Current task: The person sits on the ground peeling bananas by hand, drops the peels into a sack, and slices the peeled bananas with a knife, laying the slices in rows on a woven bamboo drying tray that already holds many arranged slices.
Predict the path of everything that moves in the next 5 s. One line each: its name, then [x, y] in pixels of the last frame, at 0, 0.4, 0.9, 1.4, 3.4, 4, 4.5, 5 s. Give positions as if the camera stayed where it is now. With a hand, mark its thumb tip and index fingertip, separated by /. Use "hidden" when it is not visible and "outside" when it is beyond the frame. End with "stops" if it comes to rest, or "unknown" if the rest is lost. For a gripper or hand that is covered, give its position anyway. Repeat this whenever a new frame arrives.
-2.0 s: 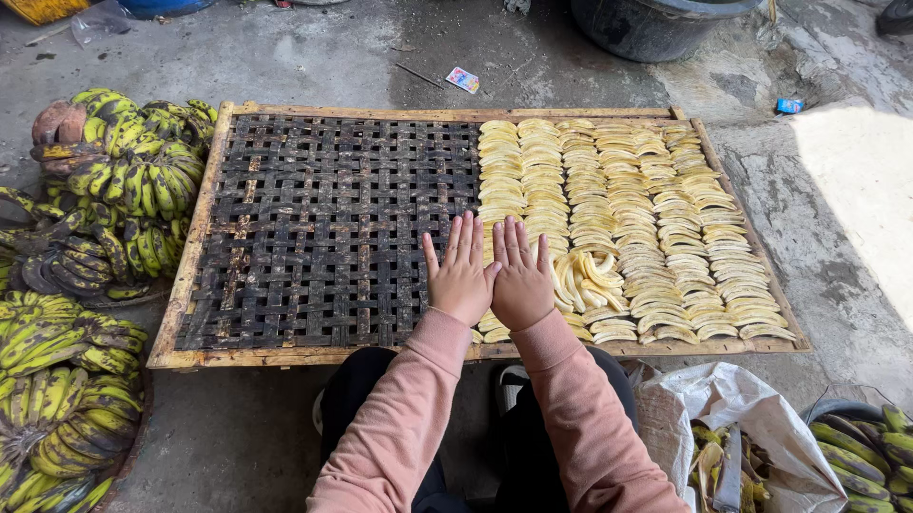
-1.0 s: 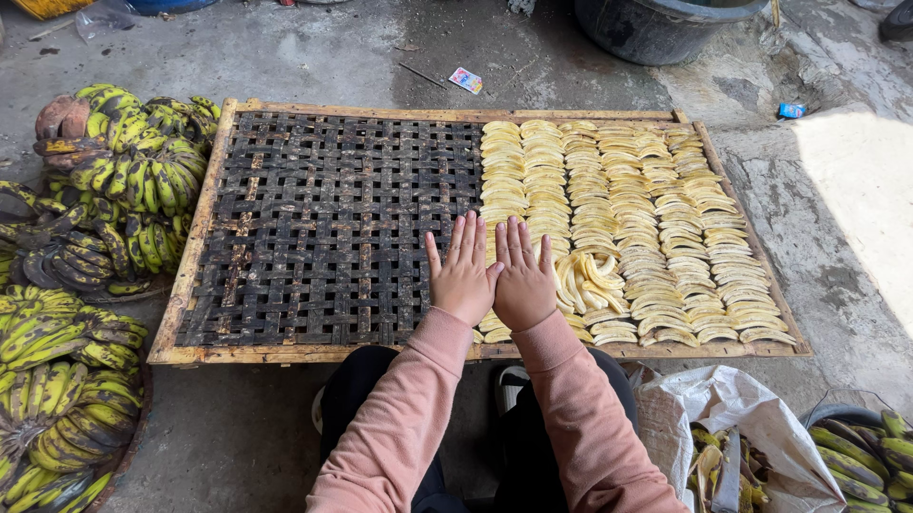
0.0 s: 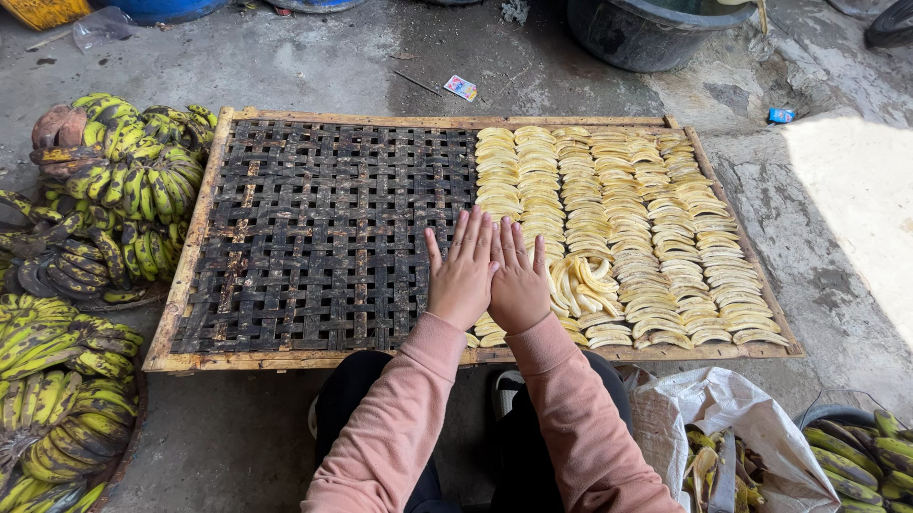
kitchen knife: [723, 476] [723, 476] [723, 476] [723, 476] [723, 476] [733, 484] outside outside
left hand: [495, 259]/[486, 213] [515, 314]/[518, 306] unknown
right hand: [489, 264]/[494, 224] [455, 332]/[438, 300] [738, 476]/[885, 490] outside outside [705, 512]/[733, 512] outside outside

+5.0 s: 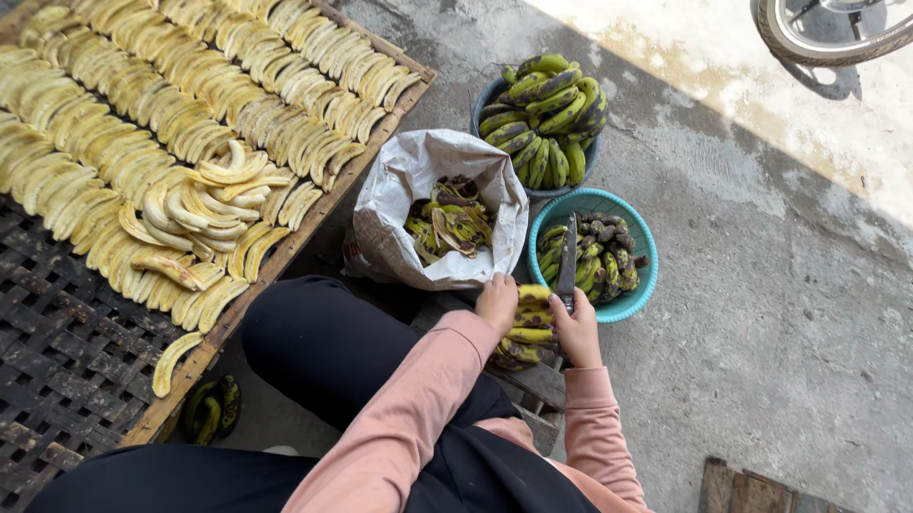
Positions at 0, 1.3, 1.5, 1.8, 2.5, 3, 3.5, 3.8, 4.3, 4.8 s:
kitchen knife: [568, 265] [521, 184] [521, 196] [508, 189] [433, 181] [461, 169] [471, 198] [465, 193] [411, 213] [406, 209]
small ripe banana: [532, 294] [471, 205] [466, 209] [453, 187] [435, 177] [438, 177] [349, 141] [370, 154] [405, 163] [404, 161]
left hand: [511, 293]/[512, 288] [472, 222]/[468, 190] [468, 227]/[469, 196] [457, 201]/[448, 175] [432, 184]/[432, 161] [434, 177]/[435, 159] [347, 139]/[332, 127] [362, 145]/[370, 146] [395, 153]/[408, 146] [396, 150]/[409, 136]
right hand: [552, 296]/[555, 294] [482, 200]/[484, 191] [480, 204]/[480, 196] [500, 198]/[491, 181] [442, 208]/[464, 163] [470, 177]/[453, 172] [483, 195]/[467, 205] [467, 201]/[478, 191] [427, 237]/[436, 182] [429, 231]/[425, 186]

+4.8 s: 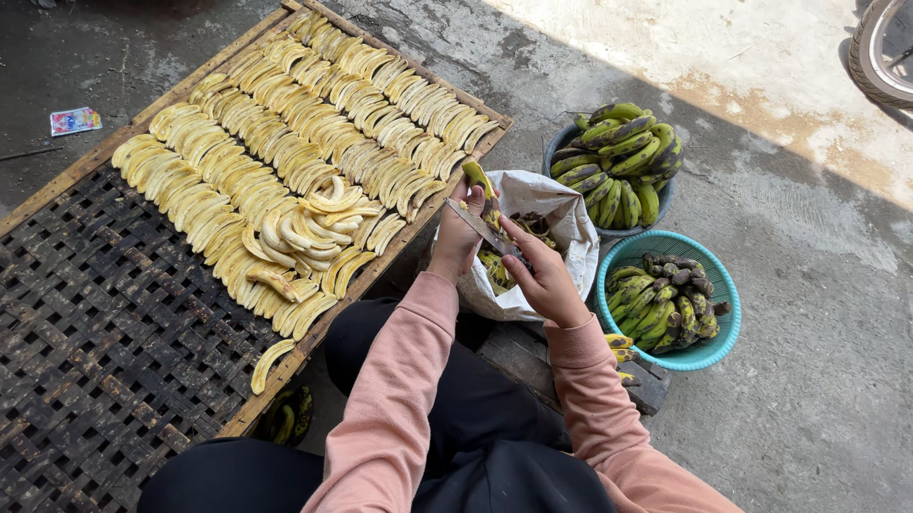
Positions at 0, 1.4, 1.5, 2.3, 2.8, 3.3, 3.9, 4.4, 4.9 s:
kitchen knife: [488, 235] [514, 189] [514, 190] [544, 183] [533, 177] [535, 182] [553, 185] [504, 211] [539, 169]
small ripe banana: [484, 195] [490, 196] [490, 197] [493, 206] [507, 211] [505, 215] [481, 227] [485, 231] [501, 228]
left hand: [477, 185]/[488, 174] [486, 195]/[489, 185] [487, 196]/[491, 187] [484, 200]/[496, 192] [494, 205]/[501, 197] [480, 212]/[513, 234] [451, 187]/[482, 189] [444, 190]/[479, 189] [512, 245]/[506, 204]
right hand: [505, 259]/[504, 217] [502, 213]/[507, 205] [504, 212]/[507, 205] [527, 201]/[519, 205] [520, 188]/[519, 191] [523, 195]/[523, 198] [537, 209]/[543, 200] [504, 240]/[505, 233] [538, 189]/[540, 186]

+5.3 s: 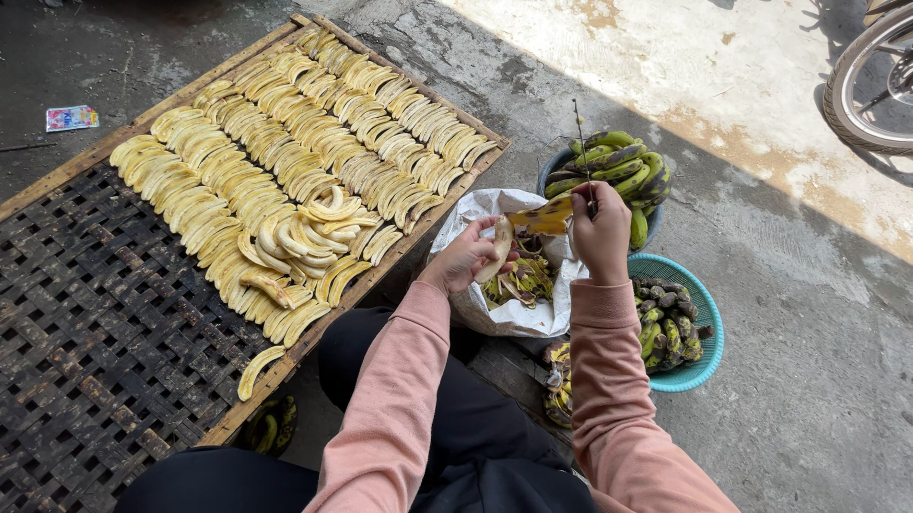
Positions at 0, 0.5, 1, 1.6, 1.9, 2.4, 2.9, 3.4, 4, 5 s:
kitchen knife: [586, 171] [609, 201] [598, 210] [553, 209] [534, 192] [485, 249] [445, 257] [443, 252] [445, 252] [415, 181]
small ripe banana: [498, 249] [487, 240] [480, 232] [479, 238] [486, 246] [449, 227] [433, 233] [431, 234] [438, 236] [405, 196]
left hand: [496, 253]/[500, 222] [489, 224]/[500, 226] [478, 215]/[487, 209] [471, 203]/[509, 209] [483, 208]/[509, 220] [437, 202]/[439, 194] [402, 210]/[420, 196] [400, 210]/[417, 199] [413, 214]/[428, 207] [415, 202]/[415, 193]
right hand: [575, 193]/[578, 193] [583, 218]/[583, 219] [574, 232]/[574, 233] [527, 234]/[525, 224] [509, 221]/[515, 209] [501, 271]/[497, 238] [467, 286]/[455, 255] [464, 279]/[452, 251] [453, 263]/[444, 235] [433, 208]/[437, 163]

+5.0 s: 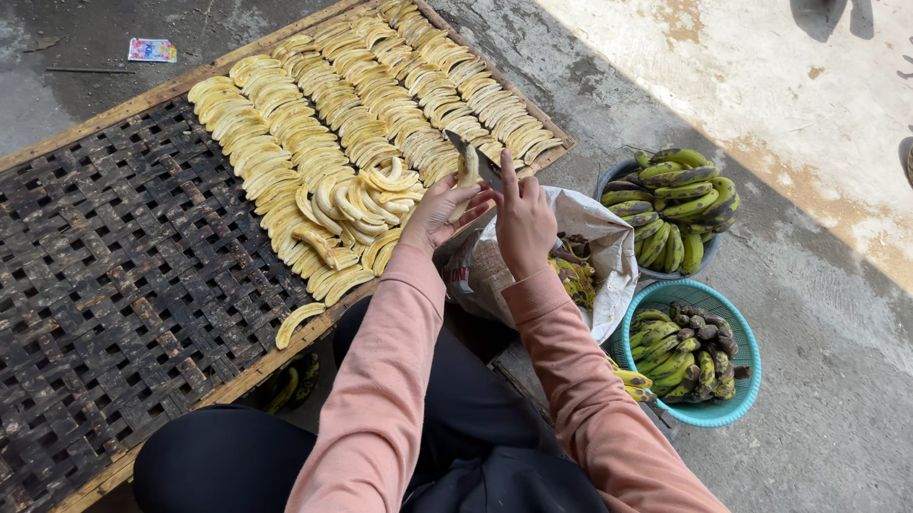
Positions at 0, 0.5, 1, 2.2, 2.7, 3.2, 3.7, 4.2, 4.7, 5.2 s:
kitchen knife: [482, 165] [607, 212] [590, 251] [719, 419] [703, 386] [638, 265] [582, 229] [601, 231] [594, 268] [549, 240]
small ripe banana: [465, 178] [331, 174] [344, 162] stops
small ripe banana: hidden hidden hidden [620, 373] [605, 357] [606, 235] [570, 232] [571, 230] [506, 186] [533, 211]
left hand: [475, 186]/[475, 178] [355, 171]/[308, 157] [427, 161]/[409, 127] [606, 385]/[613, 358] [613, 374]/[615, 345] [600, 254]/[603, 220] [568, 235]/[575, 216] [558, 228]/[575, 212] [505, 183]/[494, 166] [535, 200]/[535, 200]
right hand: [494, 195]/[509, 150] [588, 231]/[616, 205] [582, 271]/[599, 245] [702, 417]/[707, 413] [690, 384]/[695, 381] [644, 289]/[631, 264] [577, 256]/[607, 225] [611, 235]/[587, 236] [610, 256]/[583, 262] [566, 261]/[581, 224]

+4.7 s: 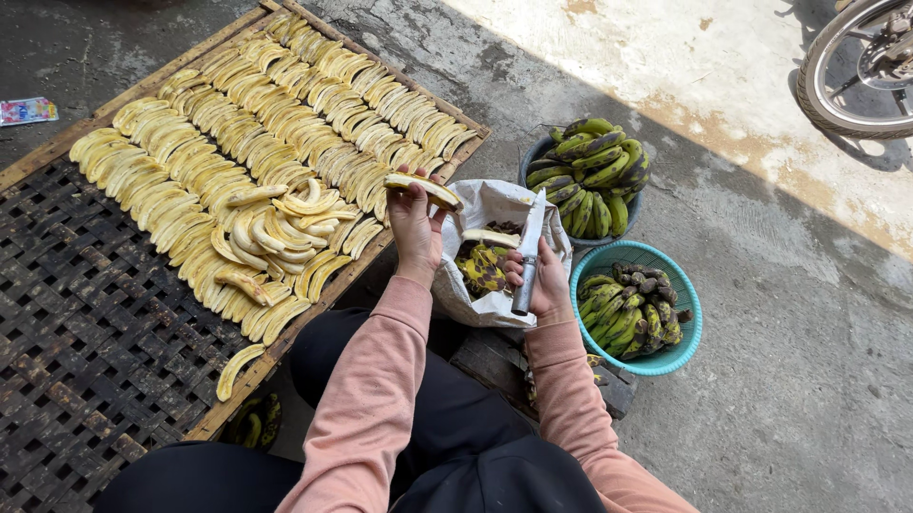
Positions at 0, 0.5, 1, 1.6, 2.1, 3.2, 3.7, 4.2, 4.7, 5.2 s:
kitchen knife: [529, 249] [474, 234] [484, 227] [561, 190] [519, 186] [575, 188] [517, 190] [515, 193] [556, 194] [513, 176]
small ripe banana: [424, 188] [457, 207] [457, 202] [479, 220] [481, 215] [457, 222] [485, 227] [487, 227] [450, 213] [491, 215]
left hand: [420, 186]/[408, 170] [456, 196]/[457, 195] [460, 200]/[462, 193] [473, 217]/[485, 203] [470, 204]/[479, 208] [466, 214]/[471, 210] [497, 230]/[488, 211] [494, 225]/[490, 209] [452, 200]/[452, 189] [495, 224]/[495, 210]
right hand: [542, 235]/[518, 246] [493, 251]/[500, 212] [500, 242]/[493, 215] [565, 191]/[559, 172] [498, 203]/[492, 208] [544, 198]/[546, 195] [494, 215]/[496, 210] [497, 215]/[499, 207] [523, 219]/[532, 212] [500, 202]/[503, 200]

